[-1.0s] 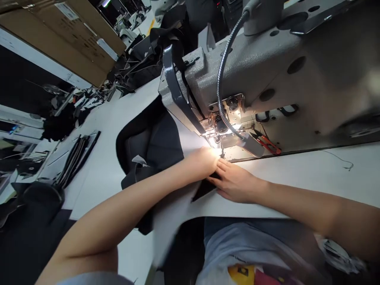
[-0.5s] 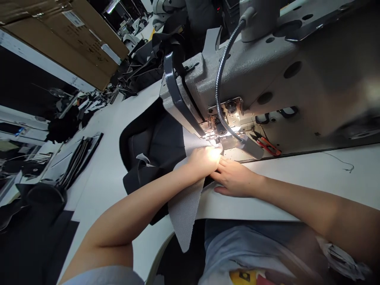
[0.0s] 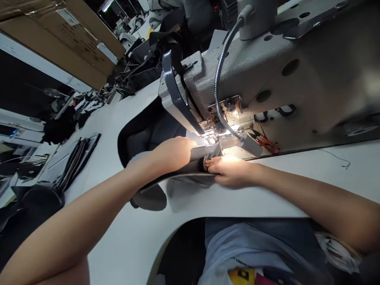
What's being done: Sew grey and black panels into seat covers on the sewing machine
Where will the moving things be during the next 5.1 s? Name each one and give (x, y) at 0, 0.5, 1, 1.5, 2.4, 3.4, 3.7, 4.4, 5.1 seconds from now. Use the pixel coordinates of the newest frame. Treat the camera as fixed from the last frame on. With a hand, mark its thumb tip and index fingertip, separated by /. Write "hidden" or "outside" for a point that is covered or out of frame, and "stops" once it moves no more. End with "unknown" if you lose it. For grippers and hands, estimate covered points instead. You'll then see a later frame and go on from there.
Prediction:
black and grey fabric seat cover: (164, 139) (167, 155) (166, 152) (164, 146) (165, 153) (161, 169) (161, 170) (159, 164) (162, 168)
left hand: (190, 154)/(196, 157) (207, 168)/(216, 156) (210, 156)/(216, 145) (202, 156)/(207, 153) (215, 153)/(217, 151) (188, 205)/(193, 198) (209, 166)/(216, 160) (204, 167)/(213, 166) (213, 170)/(222, 157)
right hand: (217, 178)/(215, 179) (216, 195)/(203, 184) (215, 184)/(209, 174) (215, 176)/(210, 179) (223, 170)/(215, 161) (212, 202)/(199, 198) (207, 200)/(198, 197) (213, 200)/(201, 196) (211, 206)/(205, 198)

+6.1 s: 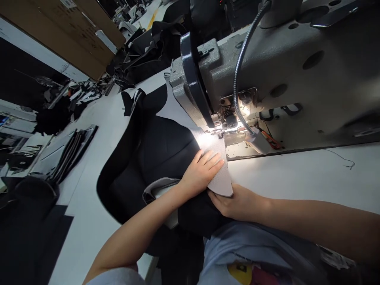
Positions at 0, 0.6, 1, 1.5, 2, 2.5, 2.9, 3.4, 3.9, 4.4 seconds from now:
black and grey fabric seat cover: (166, 160) (164, 145) (164, 141) (161, 136) (158, 129) (157, 129) (158, 128) (149, 141) (138, 183) (152, 178)
left hand: (214, 168)/(222, 161) (215, 151)/(223, 145) (210, 158)/(220, 154) (215, 153)/(218, 154) (215, 138)/(217, 139) (213, 132)/(216, 134) (193, 128)/(194, 120) (187, 143)/(189, 143) (165, 132)/(162, 148) (190, 174)/(196, 177)
right hand: (221, 195)/(212, 191) (218, 180)/(211, 174) (218, 180)/(212, 173) (221, 174)/(216, 167) (221, 173)/(213, 163) (218, 175)/(211, 170) (215, 191)/(211, 192) (218, 192)/(212, 194) (200, 192)/(203, 192) (204, 163)/(194, 154)

